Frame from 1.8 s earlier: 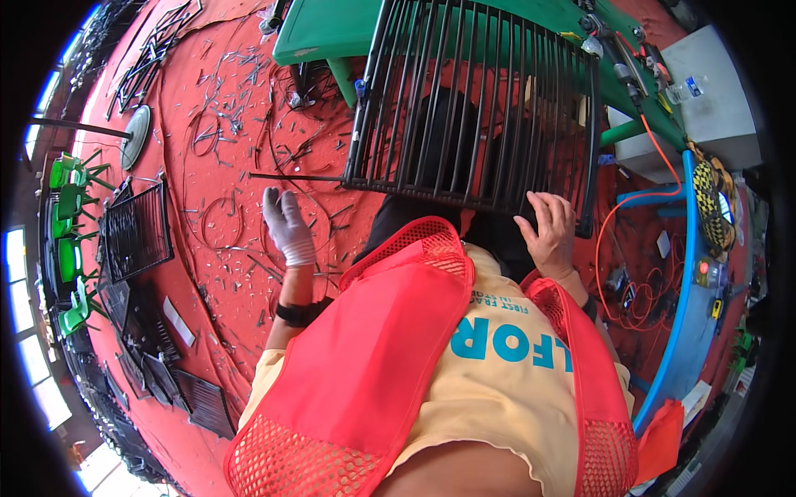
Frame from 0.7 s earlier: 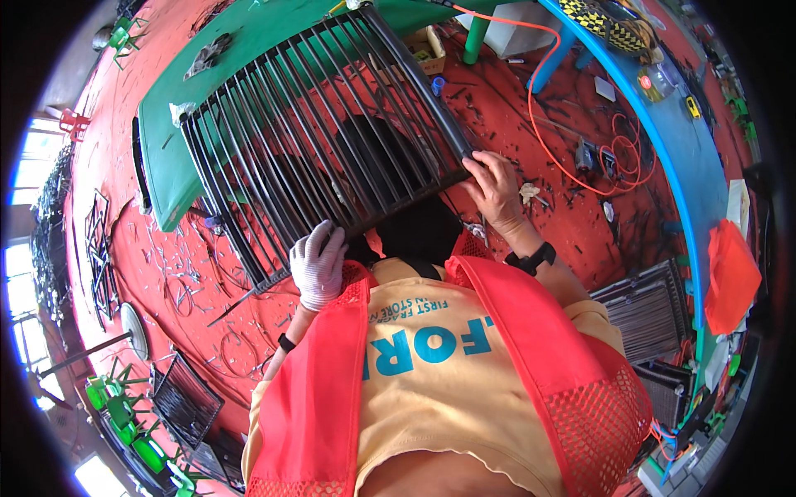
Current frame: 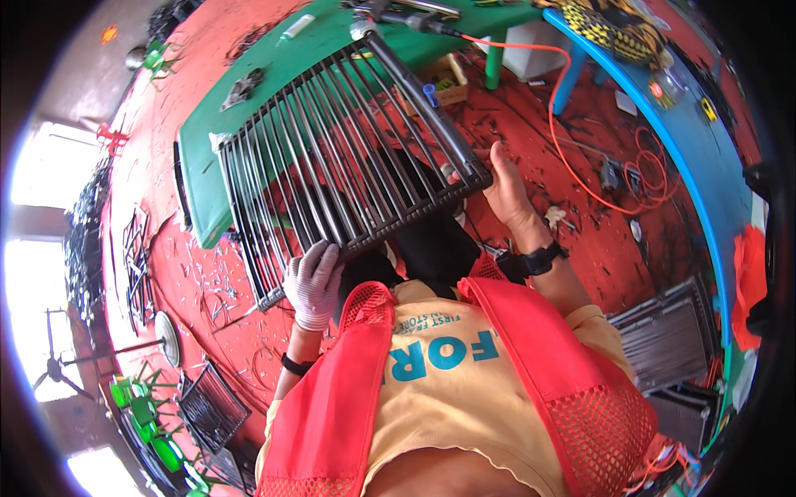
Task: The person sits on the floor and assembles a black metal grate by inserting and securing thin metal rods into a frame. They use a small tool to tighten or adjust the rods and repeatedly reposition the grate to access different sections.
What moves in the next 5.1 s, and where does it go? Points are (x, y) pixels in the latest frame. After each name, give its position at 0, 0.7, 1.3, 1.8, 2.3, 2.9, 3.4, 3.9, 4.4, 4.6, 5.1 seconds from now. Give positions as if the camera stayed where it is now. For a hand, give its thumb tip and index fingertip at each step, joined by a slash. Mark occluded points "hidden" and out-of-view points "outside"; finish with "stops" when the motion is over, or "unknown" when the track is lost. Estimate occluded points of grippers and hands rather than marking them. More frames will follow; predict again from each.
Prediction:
black metal grate: (342, 162) (169, 136) (263, 99) (313, 162) (302, 177) (295, 183) (288, 188) (292, 182) stops
black binding strip: (234, 321) hidden hidden hidden hidden hidden (261, 276) (289, 279) (256, 266) (249, 271) (247, 273)
left hand: (338, 267)/(334, 248) (285, 219)/(236, 208) (432, 147)/(412, 124) (411, 240)/(418, 227) (399, 245)/(402, 237) (266, 309)/(269, 294) (272, 299)/(270, 289) (291, 301)/(286, 290) (283, 294)/(286, 288) (274, 297)/(283, 292) (271, 294)/(281, 292)

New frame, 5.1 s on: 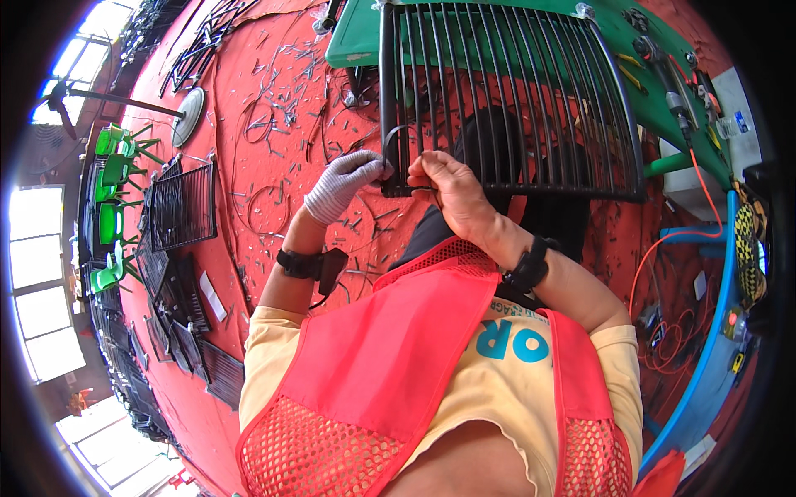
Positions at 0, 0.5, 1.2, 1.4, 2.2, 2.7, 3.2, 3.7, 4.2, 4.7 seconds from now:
black metal grate: (507, 99) (507, 97) (491, 96) (491, 96) (494, 96) (495, 97) (492, 96) stops
black binding strip: (398, 129) (394, 138) (427, 154) (439, 186) hidden hidden hidden hidden hidden hidden
left hand: (377, 163)/(386, 169) (394, 165)/(398, 161) (406, 167)/(413, 164) (417, 186)/(421, 180) (368, 184)/(382, 177) (411, 182)/(410, 169) (425, 178)/(409, 166) (419, 185)/(410, 162) (394, 192)/(411, 166) (398, 198)/(409, 167)
right hand: (428, 154)/(416, 166) (402, 153)/(405, 162) (456, 172)/(453, 171) (466, 205)/(465, 203) (470, 198)/(480, 205) (474, 197)/(484, 207) (477, 183)/(490, 187) (481, 178)/(493, 179) stops

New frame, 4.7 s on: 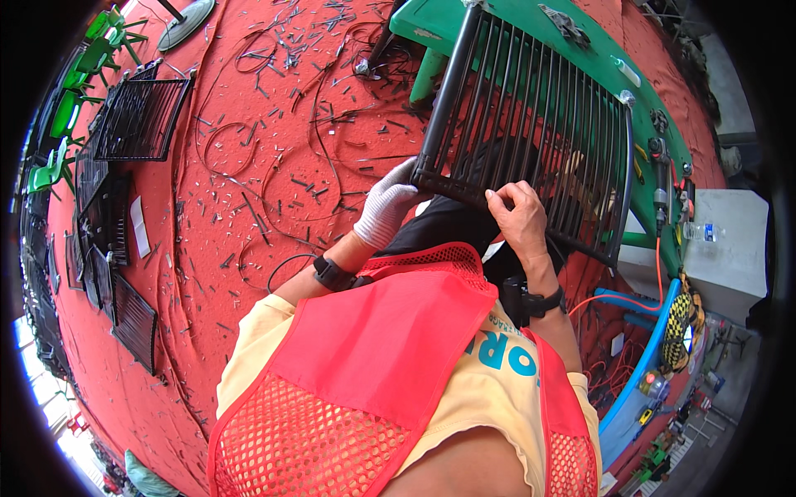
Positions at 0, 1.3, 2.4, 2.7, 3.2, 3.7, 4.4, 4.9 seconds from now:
black metal grate: (532, 134) (532, 126) (576, 109) (589, 105) (611, 122) (619, 133) (623, 152) (599, 140)
left hand: (414, 187)/(426, 159) (428, 178)/(440, 160) (505, 223)/(510, 139) (519, 223)/(532, 144) (537, 235)/(560, 151) (537, 243)/(556, 151) (528, 246)/(545, 151) (498, 223)/(500, 145)
right hand: (490, 195)/(500, 202) (505, 197)/(515, 206) (574, 207)/(574, 220) (586, 209)/(586, 224) (590, 213)/(590, 230) (582, 214)/(581, 229) (571, 216)/(573, 234) (550, 216)/(553, 230)

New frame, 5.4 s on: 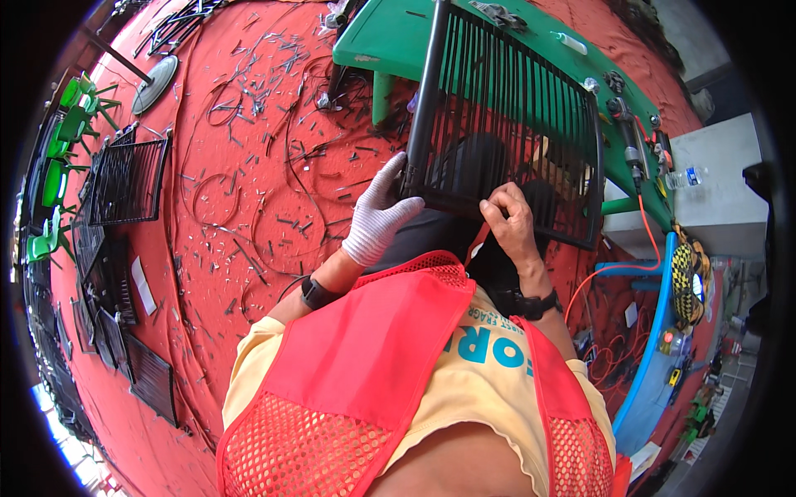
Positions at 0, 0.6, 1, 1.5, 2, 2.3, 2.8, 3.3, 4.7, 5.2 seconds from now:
black metal grate: (512, 122) (505, 131) (502, 130) (503, 132) (502, 131) (502, 130) (538, 88) (547, 79) (493, 62) (498, 94)
left hand: (421, 203)/(403, 156) (404, 207)/(404, 169) (397, 213)/(408, 183) (398, 195)/(418, 182) (395, 188)/(413, 174) (436, 213)/(432, 184) (526, 208)/(518, 176) (543, 188)/(510, 131) (492, 171)/(470, 148) (450, 185)/(435, 168)
right hand: (485, 203)/(492, 212) (481, 206)/(490, 213) (483, 204)/(493, 213) (487, 204)/(497, 213) (487, 206)/(496, 213) (495, 205)/(503, 212) (568, 201)/(567, 213) (581, 189)/(580, 180) (497, 162)/(510, 144) (461, 172)/(470, 164)

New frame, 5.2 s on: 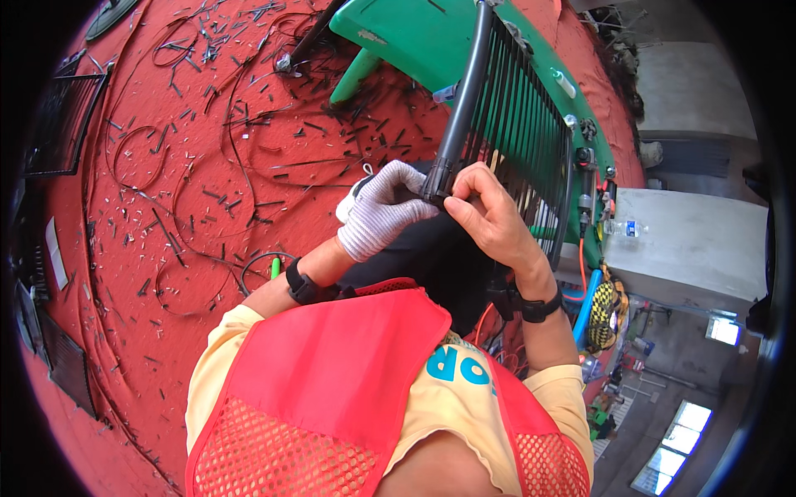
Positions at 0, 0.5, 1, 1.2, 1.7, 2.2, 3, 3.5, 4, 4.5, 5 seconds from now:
black metal grate: (516, 137) (503, 148) (502, 153) (502, 150) (503, 148) (504, 148) (501, 145) (498, 144) (515, 125) (487, 136) (486, 140)
left hand: (431, 210)/(419, 189) (412, 212)/(400, 193) (382, 200)/(401, 183) (381, 201)/(402, 184) (380, 201)/(399, 179) (383, 205)/(401, 188) (386, 200)/(400, 185) (426, 114)/(428, 130) (483, 113)/(462, 106) (445, 106)/(427, 104) (432, 99)/(433, 112)
right hand: (453, 205)/(463, 199) (432, 204)/(439, 199) (426, 197)/(433, 192) (425, 193)/(431, 189) (422, 188)/(427, 185) (421, 185)/(425, 182) (422, 190)/(428, 183) (414, 194)/(432, 184) (462, 187)/(474, 195) (613, 328)/(613, 340) (519, 245)/(519, 236)

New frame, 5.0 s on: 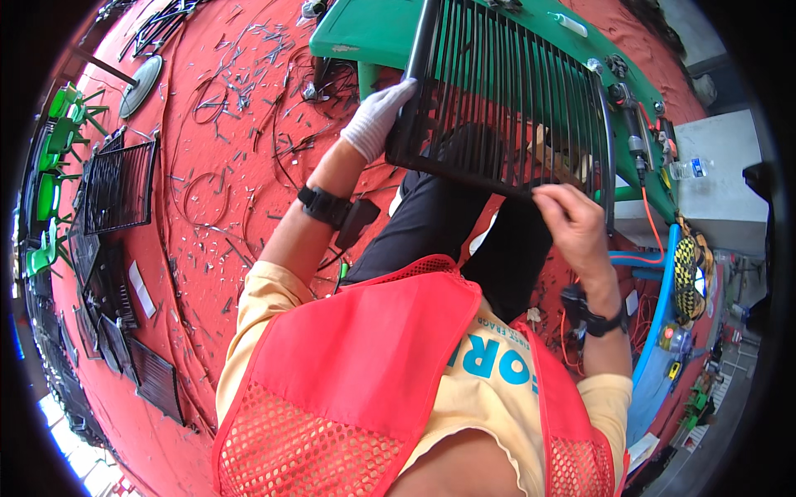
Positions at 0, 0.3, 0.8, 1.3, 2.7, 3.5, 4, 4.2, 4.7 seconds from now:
black metal grate: (507, 106) (504, 110) (495, 130) (497, 116) (497, 116) (497, 116) (497, 116) (497, 116) (497, 110)
short thin dark rod: hidden hidden hidden (480, 261) (472, 266) (550, 283) (600, 293) (620, 297) (514, 182)
left hand: (410, 81)/(423, 92) (389, 141)/(406, 139) (311, 124)/(352, 127) (310, 151)/(343, 173) (399, 228)/(397, 236) (384, 224)/(373, 238) (405, 209)/(407, 220) (338, 184)/(354, 189) (395, 161)/(399, 156)
right hand: (548, 202)/(547, 192) (565, 195)/(563, 190) (626, 290)/(622, 284) (500, 322)/(492, 325) (474, 278)/(473, 279) (503, 218)/(503, 220) (575, 289)/(578, 283) (610, 301)/(615, 295) (529, 203)/(520, 184)

